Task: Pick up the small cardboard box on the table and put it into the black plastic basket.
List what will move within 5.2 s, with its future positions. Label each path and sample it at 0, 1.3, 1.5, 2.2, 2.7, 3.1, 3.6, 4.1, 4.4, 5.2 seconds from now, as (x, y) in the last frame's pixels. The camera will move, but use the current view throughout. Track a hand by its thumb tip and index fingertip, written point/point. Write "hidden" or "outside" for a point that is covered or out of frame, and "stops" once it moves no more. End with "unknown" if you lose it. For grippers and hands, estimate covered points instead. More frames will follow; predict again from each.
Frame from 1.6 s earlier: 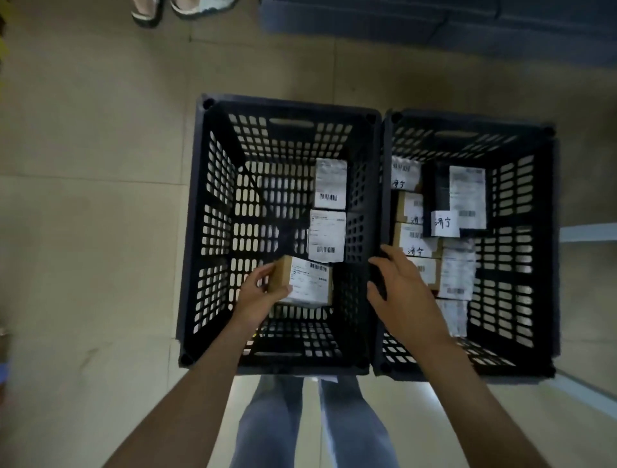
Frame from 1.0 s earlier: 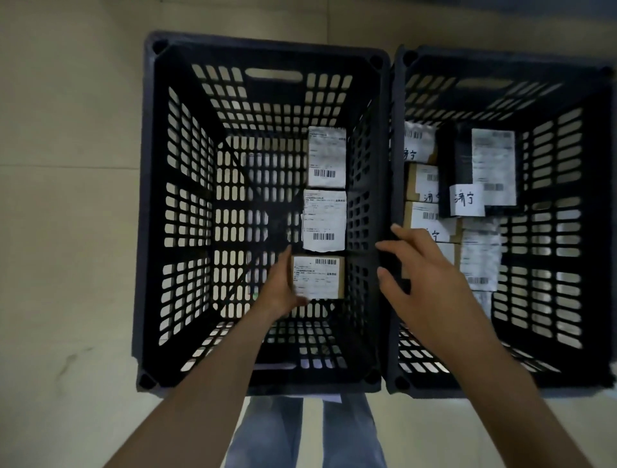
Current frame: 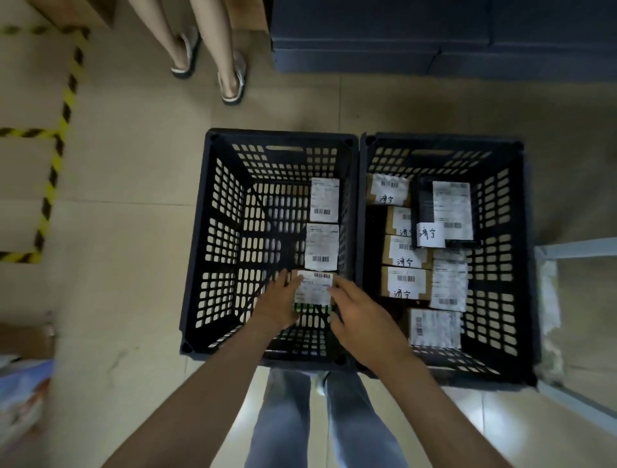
left hand: (294, 318)/(299, 272) (264, 320)/(269, 286) (258, 356)/(276, 307) outside unknown
right hand: (333, 312)/(328, 282) (332, 326)/(336, 291) (386, 384)/(391, 339) outside unknown

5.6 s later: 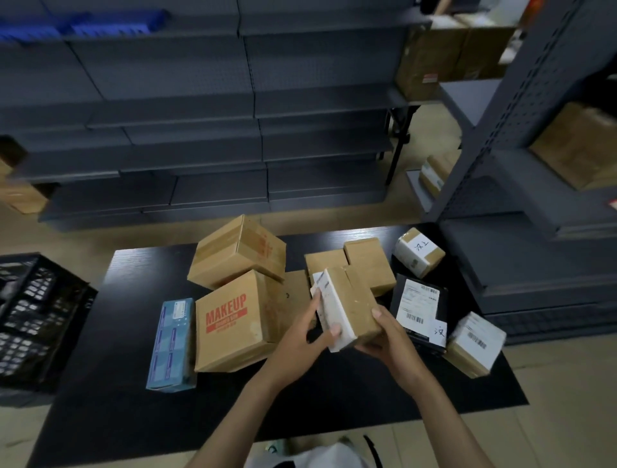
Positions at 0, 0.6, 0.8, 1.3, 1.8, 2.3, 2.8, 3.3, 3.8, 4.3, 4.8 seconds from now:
small cardboard box with white label: (346, 307) (318, 304) (324, 307) (331, 309) (328, 312) (325, 317) (327, 319) (330, 314) (328, 322) stops
left hand: (342, 327)/(319, 285) (337, 336)/(292, 281) (330, 336)/(293, 282) (315, 326)/(306, 295) (319, 330)/(301, 288) (320, 337)/(298, 291) (318, 328)/(300, 299) (310, 319)/(310, 313) (308, 321)/(309, 315) (315, 344)/(302, 305) (323, 347)/(303, 302)
right hand: (369, 311)/(360, 304) (327, 312)/(333, 287) (336, 313)/(345, 287) (346, 317)/(342, 298) (344, 321)/(348, 293) (342, 328)/(347, 295) (343, 323)/(347, 295) (346, 316)/(351, 296) (347, 317)/(344, 309) (345, 328)/(345, 305) (348, 330)/(347, 307)

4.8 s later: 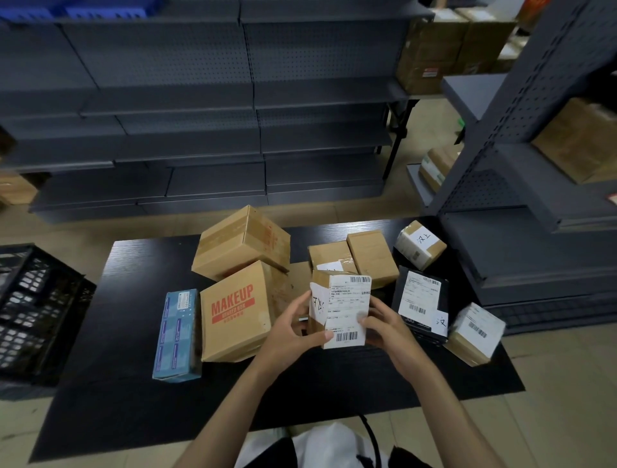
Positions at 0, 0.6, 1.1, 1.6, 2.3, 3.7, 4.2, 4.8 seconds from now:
small cardboard box with white label: (340, 310) (341, 311) (343, 311) (338, 310) (305, 351) outside outside outside
left hand: (334, 336)/(313, 292) (337, 340)/(313, 291) (339, 336)/(314, 291) (333, 330)/(312, 293) (292, 379)/(284, 353) outside outside outside
right hand: (358, 319)/(356, 296) (358, 322)/(360, 293) (359, 322)/(360, 296) (356, 318)/(352, 300) (326, 364)/(331, 344) outside outside outside

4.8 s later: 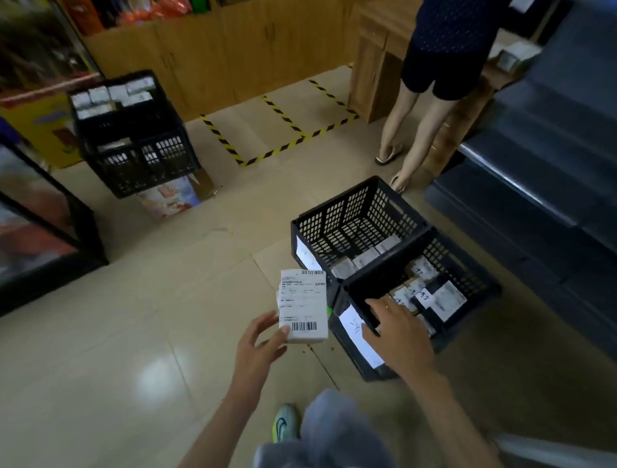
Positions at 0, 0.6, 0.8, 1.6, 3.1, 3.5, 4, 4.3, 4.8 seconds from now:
small cardboard box with white label: (303, 306) (349, 212) (355, 213) (376, 230) (378, 232) (378, 232) (378, 232) (378, 232) hidden
left hand: (285, 328)/(279, 314) (332, 221)/(330, 215) (339, 219)/(338, 213) (368, 230)/(366, 226) (367, 225)/(373, 215) (356, 214)/(364, 208) (359, 258)/(376, 255) (360, 336)/(384, 337) outside
right hand: (363, 325)/(370, 305) (377, 241)/(384, 235) (375, 242)/(383, 239) (388, 248)/(401, 240) (388, 238)/(398, 236) (388, 242)/(400, 240) (365, 303)/(386, 303) (363, 409)/(386, 423) outside

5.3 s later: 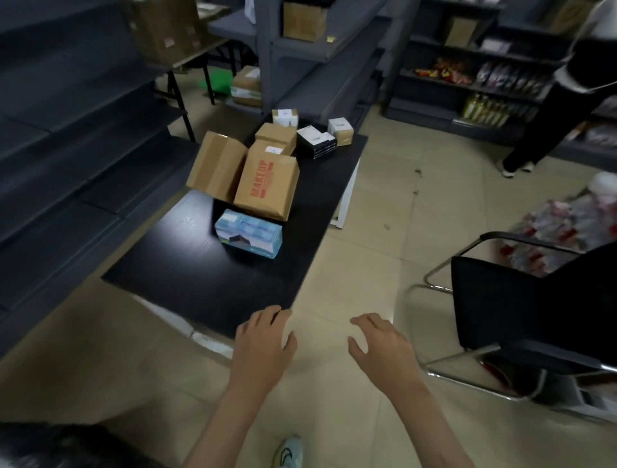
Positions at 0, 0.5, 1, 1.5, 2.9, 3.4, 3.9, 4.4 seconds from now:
small cube-like cardboard box with white label: (340, 131) (340, 131) (340, 131) (340, 131) (326, 102) (310, 102) stops
left hand: (290, 342)/(287, 319) (344, 226)/(339, 213) (341, 162)/(334, 154) (325, 127)/(319, 123) (325, 97)/(312, 97) (316, 97)/(289, 99) (322, 105)/(295, 93) (321, 104)/(299, 87)
right hand: (351, 343)/(355, 328) (390, 223)/(388, 217) (371, 155)/(368, 153) (347, 130)/(351, 122) (332, 105)/(330, 93) (324, 96)/(313, 86) (316, 90)/(316, 92) (318, 88)/(320, 90)

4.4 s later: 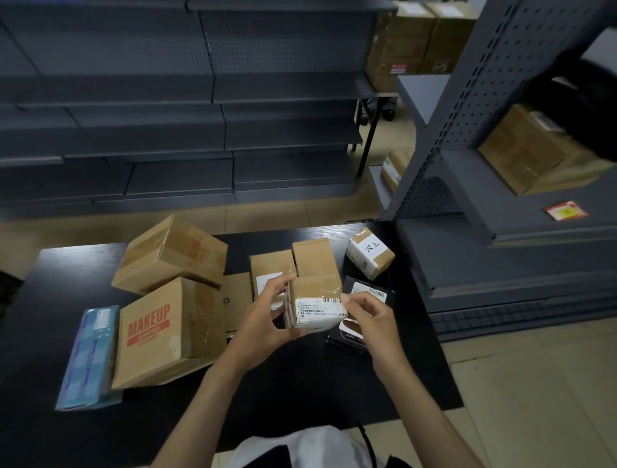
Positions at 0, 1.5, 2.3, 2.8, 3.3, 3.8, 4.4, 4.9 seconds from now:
small cube-like cardboard box with white label: (316, 303) (317, 305) (310, 292) (311, 291) (307, 296) (303, 306) (302, 329) (220, 382)
left hand: (309, 330)/(296, 273) (313, 308)/(285, 266) (292, 300)/(287, 282) (306, 312)/(284, 280) (310, 317)/(278, 280) (295, 327)/(276, 298) (290, 351)/(276, 322) (215, 418)/(195, 398)
right hand: (342, 298)/(340, 304) (334, 310)/(337, 281) (332, 306)/(333, 286) (334, 308)/(335, 284) (330, 316)/(330, 292) (321, 328)/(331, 292) (324, 358)/(329, 322) (259, 378)/(252, 353)

